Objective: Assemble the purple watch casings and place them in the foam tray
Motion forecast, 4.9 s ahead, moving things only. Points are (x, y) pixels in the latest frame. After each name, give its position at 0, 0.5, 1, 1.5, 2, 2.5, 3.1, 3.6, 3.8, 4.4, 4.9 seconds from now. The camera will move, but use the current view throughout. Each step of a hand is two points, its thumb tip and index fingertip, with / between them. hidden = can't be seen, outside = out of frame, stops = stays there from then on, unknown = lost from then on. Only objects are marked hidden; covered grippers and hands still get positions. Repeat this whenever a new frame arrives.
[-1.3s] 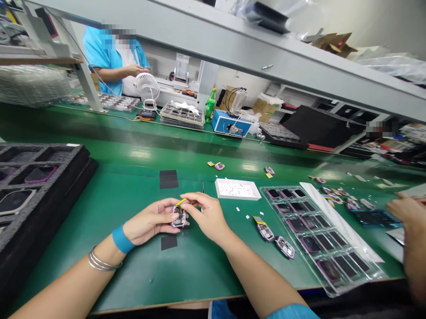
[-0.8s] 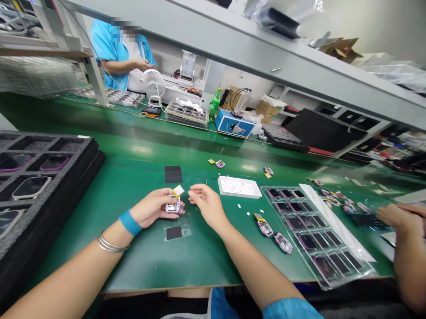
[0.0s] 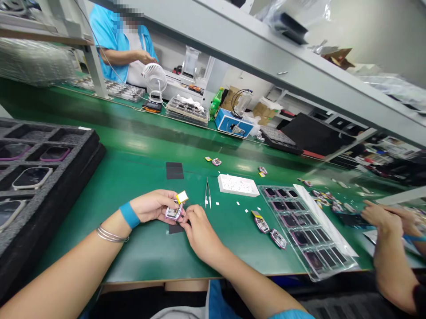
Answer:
purple watch casing with yellow-taped battery: (174, 211) (175, 200) (177, 203) (179, 204) (182, 204) (183, 196) (176, 196) hidden hidden hidden hidden
purple watch casing with yellow-taped battery: (216, 162) (216, 162) (216, 162) (216, 162) (216, 162) (216, 162) (216, 162) (199, 157) (201, 155) (202, 196) (200, 190)
small black adhesive pad: (180, 227) (183, 198) (176, 204) hidden hidden hidden hidden hidden hidden hidden hidden
left hand: (182, 208)/(180, 204) (184, 195)/(179, 192) (187, 197)/(181, 196) (189, 198)/(182, 197) (192, 202)/(187, 198) (187, 196)/(189, 187) (183, 195)/(184, 183) unknown
right hand: (185, 223)/(182, 226) (186, 198)/(191, 199) (182, 202)/(186, 199) (182, 199)/(187, 190) (187, 194)/(186, 194) (186, 200)/(184, 193) (189, 185)/(186, 174) (197, 158)/(200, 158) (199, 156)/(201, 152) (190, 205)/(191, 191) (188, 201)/(189, 200)

